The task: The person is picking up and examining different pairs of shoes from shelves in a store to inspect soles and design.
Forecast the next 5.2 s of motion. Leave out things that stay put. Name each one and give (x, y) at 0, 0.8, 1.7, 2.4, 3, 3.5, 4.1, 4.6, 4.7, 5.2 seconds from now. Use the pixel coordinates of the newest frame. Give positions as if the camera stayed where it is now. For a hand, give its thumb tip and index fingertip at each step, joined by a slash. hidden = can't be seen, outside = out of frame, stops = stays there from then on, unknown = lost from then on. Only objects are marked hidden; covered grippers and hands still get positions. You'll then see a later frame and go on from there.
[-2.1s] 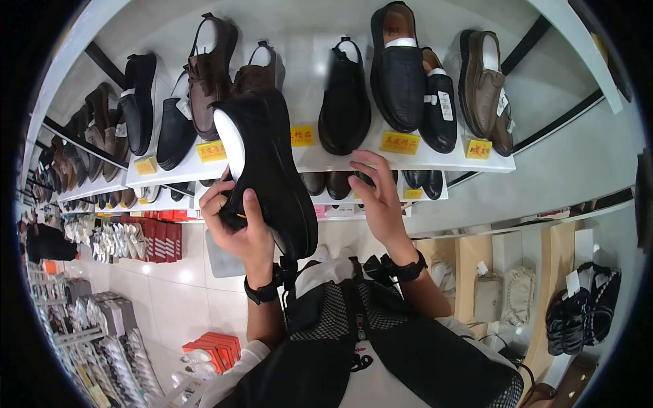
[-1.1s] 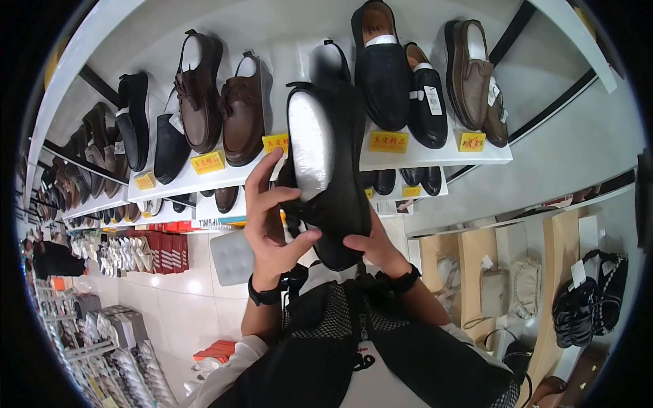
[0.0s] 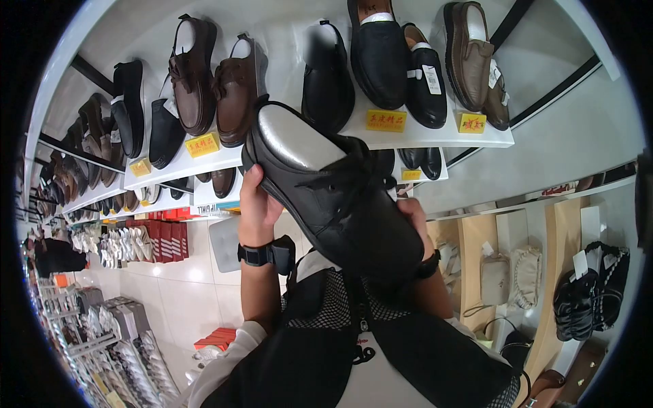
black lace-up leather shoe: (335, 194) (339, 157) (350, 183) (353, 188) (358, 188) (400, 187) (418, 169) (414, 179) stops
left hand: (248, 166)/(274, 138) (230, 195)/(240, 150) (245, 165)/(287, 173) (247, 173)/(270, 150) (257, 170)/(281, 152) (306, 150)/(324, 135) (331, 174)/(331, 132) (349, 176)/(300, 112) (353, 177)/(294, 112) (350, 169)/(287, 141)
right hand: (402, 196)/(359, 189) (440, 179)/(427, 145) (459, 171)/(427, 167) (456, 180)/(432, 168) (456, 182)/(435, 170) (493, 200)/(468, 182) (491, 197)/(486, 173) (455, 207)/(510, 203) (457, 209)/(512, 211) (453, 203)/(509, 199)

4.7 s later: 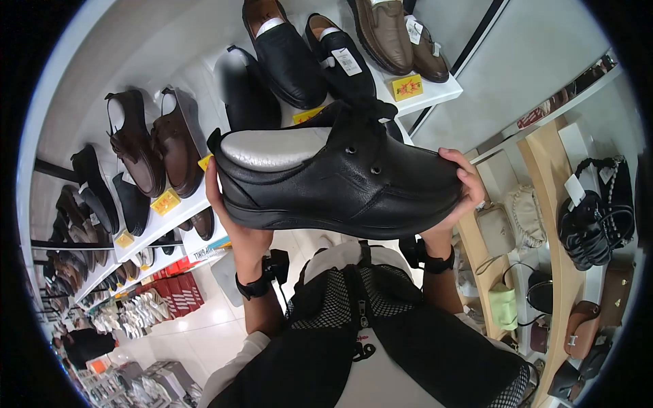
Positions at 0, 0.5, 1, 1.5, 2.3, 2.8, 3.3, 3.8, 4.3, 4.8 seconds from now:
black lace-up leather shoe: (337, 178) (335, 174) (326, 159) (288, 185) (260, 163) (271, 166) (268, 165) (205, 126) (177, 94) (180, 86)
left hand: (286, 192)/(207, 157) (278, 186)/(210, 185) (279, 182)/(204, 178) (236, 200)/(173, 199) (237, 214)/(214, 173) (281, 218)/(234, 173) (287, 223)/(231, 181) (225, 183)/(174, 149) (176, 116)/(157, 99) (181, 109)/(162, 89)
right hand: (399, 186)/(460, 169) (392, 182)/(452, 158) (385, 175)/(439, 140) (429, 148)/(357, 143) (298, 243)/(304, 157) (294, 227)/(301, 149) (292, 228)/(296, 154) (228, 184)/(229, 118) (186, 119)/(189, 78) (196, 118)/(196, 74)

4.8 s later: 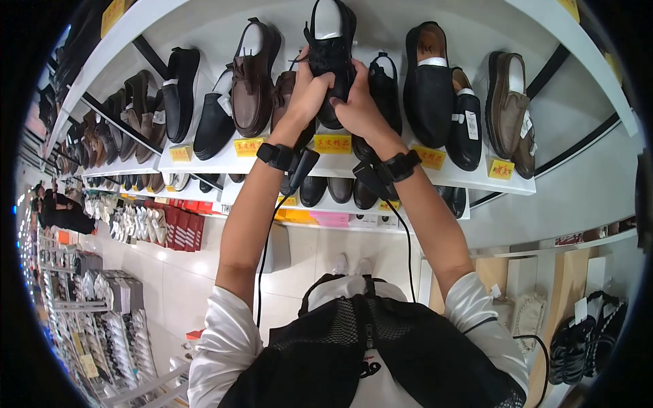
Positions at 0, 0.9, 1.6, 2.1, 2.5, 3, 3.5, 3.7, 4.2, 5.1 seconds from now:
black lace-up leather shoe: (331, 56) (334, 62) (334, 80) stops
brown lace-up leather shoe: (285, 94) (285, 94) (285, 94) (285, 94) (285, 94) (285, 94) (285, 94) (285, 94) (287, 96) (281, 116)
left hand: (330, 77)/(315, 48) (349, 92)/(311, 62) (342, 140)/(322, 109) (305, 286)/(300, 281) (279, 348)/(278, 346) (252, 275)/(254, 276) (237, 199)/(242, 196) (238, 150)/(237, 141) (269, 129)/(264, 116) (246, 136)/(245, 123)
right hand: (335, 94)/(355, 57) (346, 113)/(362, 80) (353, 150)/(371, 119) (385, 232)/(379, 228) (413, 296)/(410, 298) (381, 288)/(379, 289) (300, 204)/(300, 196) (287, 155)/(303, 143) (276, 133)/(307, 129) (265, 151)/(287, 143)

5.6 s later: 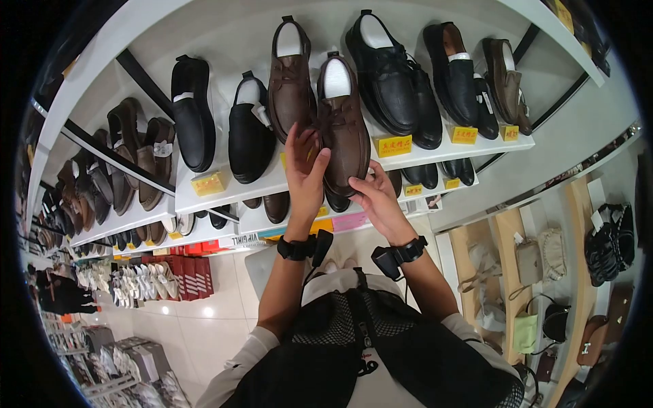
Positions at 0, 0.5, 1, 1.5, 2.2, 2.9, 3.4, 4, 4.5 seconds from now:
brown lace-up leather shoe: (343, 126) (312, 123) (273, 103) (275, 99) (269, 112) (302, 111) (290, 105) (319, 151) (357, 177)
brown lace-up leather shoe: (291, 80) (291, 80) (291, 80) (301, 68) (320, 98) (346, 133) (336, 119) (310, 77) (310, 77)
left hand: (328, 150)/(299, 121) (327, 160)/(299, 131) (288, 133)/(257, 111) (282, 128)/(260, 107) (281, 144)/(259, 124) (310, 142)/(291, 121) (295, 133)/(280, 116) (295, 176)/(295, 152) (334, 247)/(326, 178)
right hand: (353, 176)/(361, 158) (344, 177)/(346, 154) (312, 113)/(320, 98) (302, 106)/(308, 92) (340, 121)/(344, 111) (356, 153)/(371, 133) (333, 179)/(345, 140) (376, 149)/(377, 124) (391, 152)/(366, 145)

